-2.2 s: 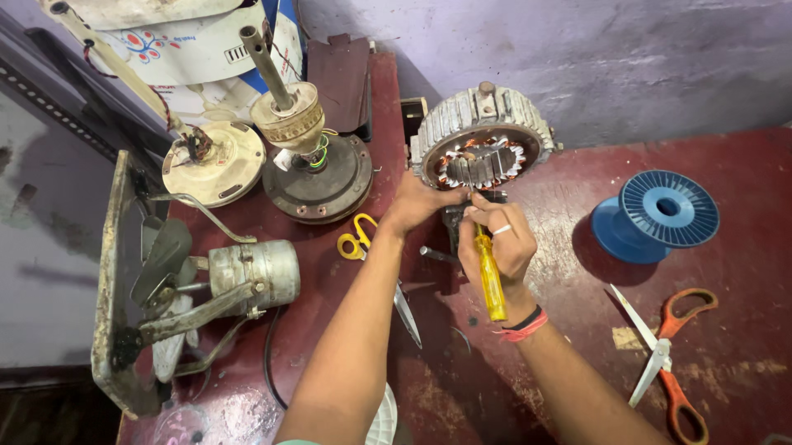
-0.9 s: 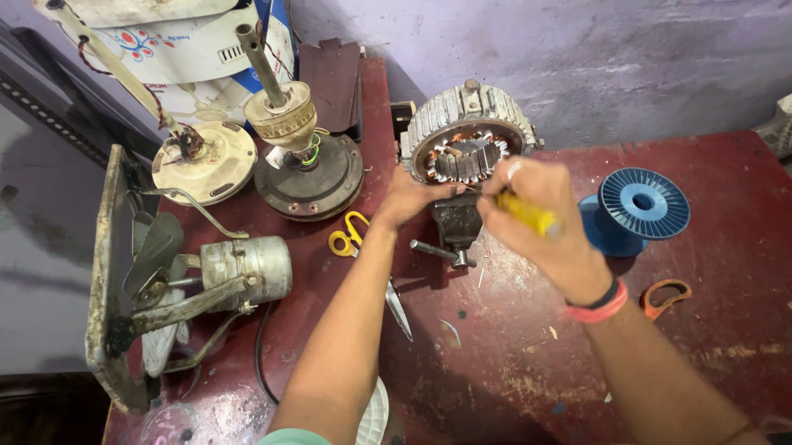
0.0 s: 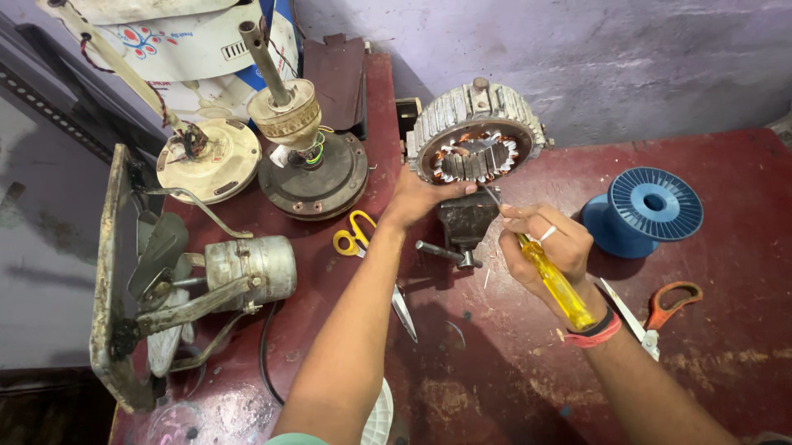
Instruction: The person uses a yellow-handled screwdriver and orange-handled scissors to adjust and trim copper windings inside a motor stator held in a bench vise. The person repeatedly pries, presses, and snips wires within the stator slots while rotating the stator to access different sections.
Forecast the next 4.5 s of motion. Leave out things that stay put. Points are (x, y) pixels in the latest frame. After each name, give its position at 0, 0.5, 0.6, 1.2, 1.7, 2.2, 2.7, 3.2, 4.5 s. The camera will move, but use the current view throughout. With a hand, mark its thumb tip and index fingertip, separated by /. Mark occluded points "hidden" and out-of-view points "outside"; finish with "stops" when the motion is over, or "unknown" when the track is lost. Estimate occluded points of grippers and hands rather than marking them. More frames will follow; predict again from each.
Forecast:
yellow-handled screwdriver: (542, 266) (539, 273) (539, 272) (537, 278) (538, 275) (528, 272) (537, 283) (512, 265) (560, 310)
right hand: (508, 228)/(513, 225) (507, 235)/(512, 236) (510, 234)/(514, 238) (509, 234)/(511, 237) (508, 231)/(514, 236) (504, 226)/(510, 232) (512, 232)/(514, 239) (493, 218)/(497, 219) (552, 319)/(567, 318)

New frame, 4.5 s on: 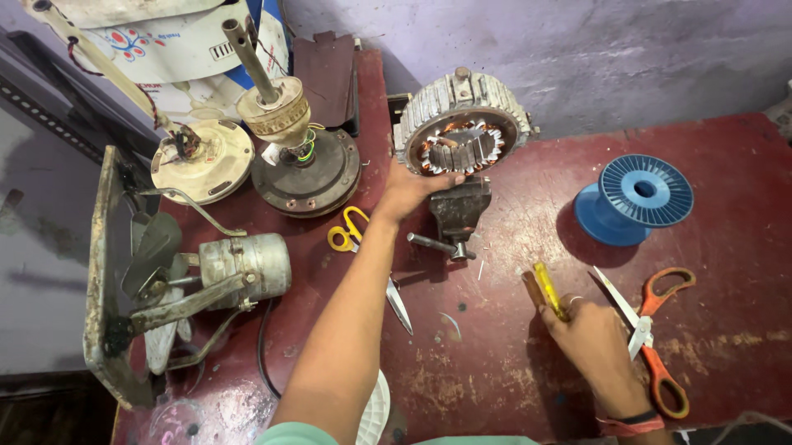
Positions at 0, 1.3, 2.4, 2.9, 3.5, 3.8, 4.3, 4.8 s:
yellow-handled screwdriver: (552, 299) (552, 319) stops
right hand: (545, 308)/(560, 307) (489, 247)/(489, 259) (495, 439)/(501, 422) (492, 179)/(503, 173) (463, 210)/(471, 213) (455, 215)/(458, 210) (463, 165)/(462, 158) (478, 170)/(482, 162)

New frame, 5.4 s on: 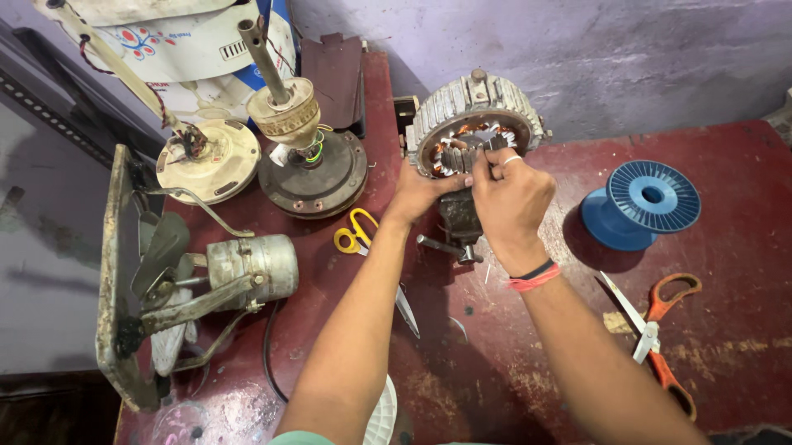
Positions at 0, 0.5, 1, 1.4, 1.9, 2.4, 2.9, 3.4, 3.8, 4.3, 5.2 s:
right hand: (478, 153)/(486, 159) (471, 146)/(474, 150) (476, 168)/(479, 161) (468, 151)/(464, 142) (484, 167)/(485, 152) (469, 151)/(473, 145) (486, 192)/(493, 182) (488, 176)/(490, 166) (502, 191)/(503, 182) (509, 203)/(508, 197) (477, 179)/(481, 128)

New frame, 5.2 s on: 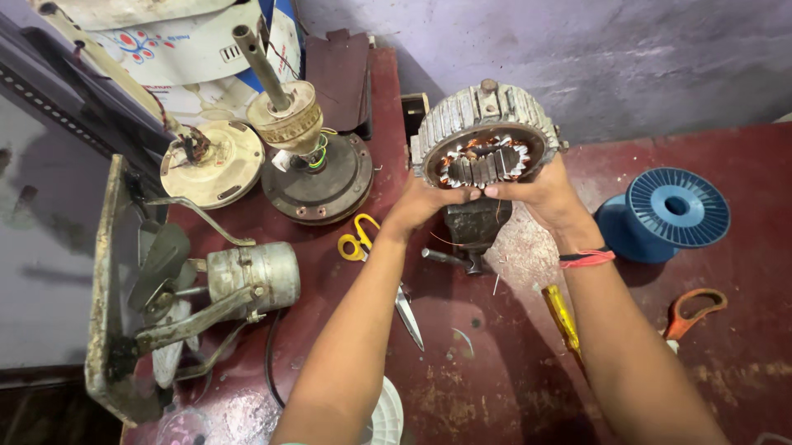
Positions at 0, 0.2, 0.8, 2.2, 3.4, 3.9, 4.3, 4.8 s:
right hand: (489, 193)/(495, 138) (492, 195)/(495, 144) (500, 193)/(510, 141) (525, 327)/(526, 320) (508, 365)/(517, 376) (530, 187)/(551, 119) (489, 191)/(494, 145) (492, 194)/(493, 153)

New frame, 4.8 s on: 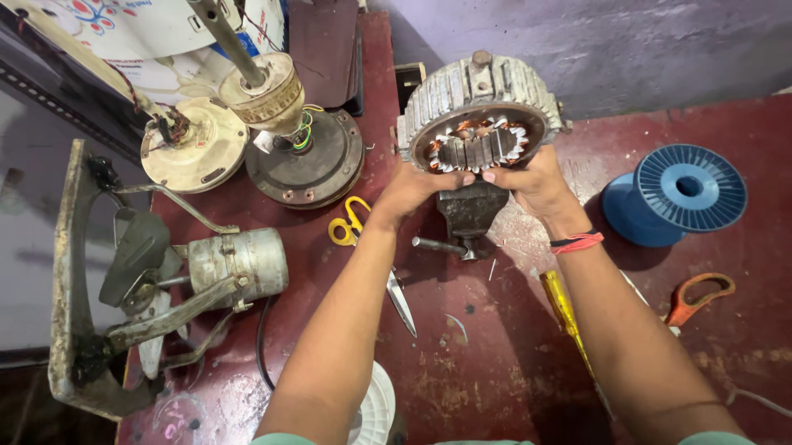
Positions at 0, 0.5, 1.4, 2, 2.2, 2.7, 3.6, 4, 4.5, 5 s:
yellow-handled screwdriver: (566, 316) (568, 329) (570, 342) (689, 326) outside (560, 323) (508, 284) (499, 280) (506, 304) (501, 304)
right hand: (486, 177)/(489, 131) (499, 184)/(518, 168) (572, 357)/(586, 359) (676, 340)/(683, 330) outside (522, 236)/(530, 232) (494, 211)/(502, 215) (496, 207)/(499, 205) (496, 217)/(499, 218) (494, 219)/(498, 221)

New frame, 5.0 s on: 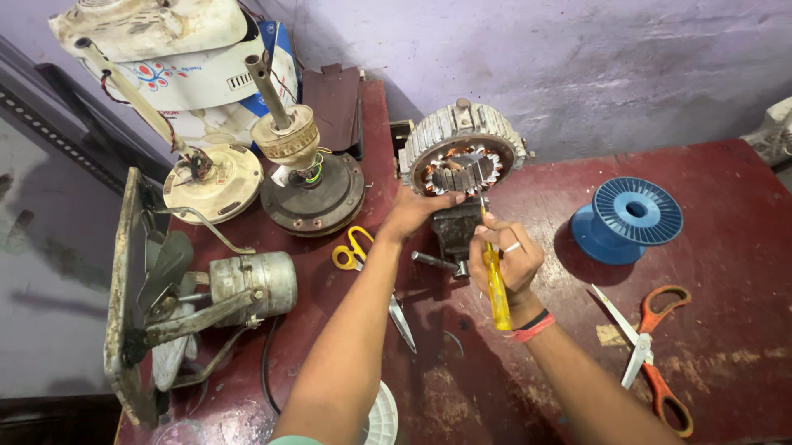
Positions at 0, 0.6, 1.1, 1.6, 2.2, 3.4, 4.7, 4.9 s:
yellow-handled screwdriver: (493, 269) (529, 272) (525, 235) (509, 265) (488, 264) (527, 262) (527, 277) (528, 289)
right hand: (481, 231)/(485, 231) (498, 240)/(502, 237) (484, 208)/(492, 206) (482, 227)/(488, 228) (465, 226)/(471, 223) (499, 225)/(504, 227) (497, 236)/(505, 241) (498, 243)/(506, 248)

